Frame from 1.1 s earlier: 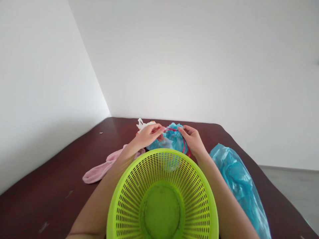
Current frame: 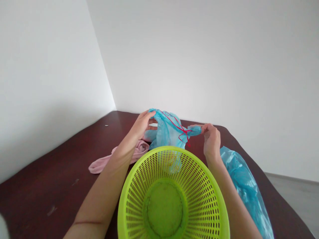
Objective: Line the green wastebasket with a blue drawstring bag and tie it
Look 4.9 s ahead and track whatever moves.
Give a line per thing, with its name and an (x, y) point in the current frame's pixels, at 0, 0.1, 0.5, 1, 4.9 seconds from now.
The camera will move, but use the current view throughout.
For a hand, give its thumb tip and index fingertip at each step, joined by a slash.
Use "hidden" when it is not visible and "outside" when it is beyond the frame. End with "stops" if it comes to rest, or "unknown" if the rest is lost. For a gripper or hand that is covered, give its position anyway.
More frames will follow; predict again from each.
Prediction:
blue drawstring bag: (169, 131) (168, 132) (168, 133) (169, 135) (157, 121)
left hand: (157, 112)/(157, 114) (159, 112)/(159, 116) (155, 112)/(156, 110) (155, 110)/(153, 117) (116, 100)/(115, 102)
right hand: (206, 124)/(202, 133) (196, 124)/(194, 136) (177, 148)/(180, 148) (187, 131)/(186, 138) (191, 140)/(199, 129)

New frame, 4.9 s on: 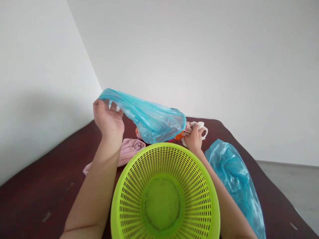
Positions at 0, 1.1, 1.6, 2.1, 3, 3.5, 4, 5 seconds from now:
blue drawstring bag: (150, 118) (141, 120) (129, 123) (156, 123) (235, 75) (297, 185) hidden hidden
white and orange plastic bag: (188, 133) (170, 136) (173, 137) stops
left hand: (104, 99)/(103, 101) (126, 100)/(125, 102) unknown
right hand: (186, 135)/(193, 123) (174, 130)/(177, 123) (165, 141)/(175, 116) (193, 119)/(192, 120) (199, 154)/(201, 131) unknown

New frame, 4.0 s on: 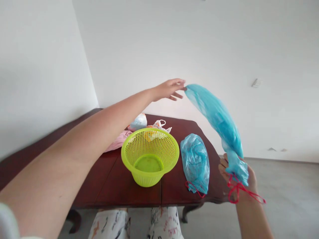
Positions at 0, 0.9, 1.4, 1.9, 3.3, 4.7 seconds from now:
blue drawstring bag: (222, 125) (191, 150) (186, 146) (195, 169) stops
blue drawstring bag: (195, 163) (195, 163) (195, 163) (190, 164) (156, 126) (145, 130)
left hand: (186, 84)/(187, 83) (123, 150)/(123, 151) (123, 154)/(125, 154) (123, 157)/(125, 157) (159, 111)/(165, 114) (153, 110)/(152, 121)
right hand: (231, 154)/(232, 163) (187, 167)/(193, 156) (186, 164)/(188, 159) (206, 152)/(207, 156) (162, 127)/(170, 107) (155, 110)/(158, 118)

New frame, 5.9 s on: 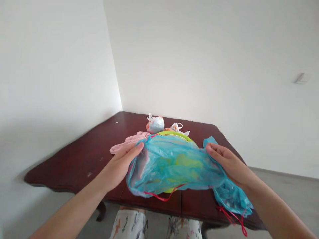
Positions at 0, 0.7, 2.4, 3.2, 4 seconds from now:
blue drawstring bag: (174, 165) (176, 161) (171, 146) (172, 148) (171, 149)
right hand: (205, 149)/(210, 158) (202, 144)/(207, 152) (192, 144)/(195, 142) (194, 168)/(196, 169) (188, 177)/(185, 172)

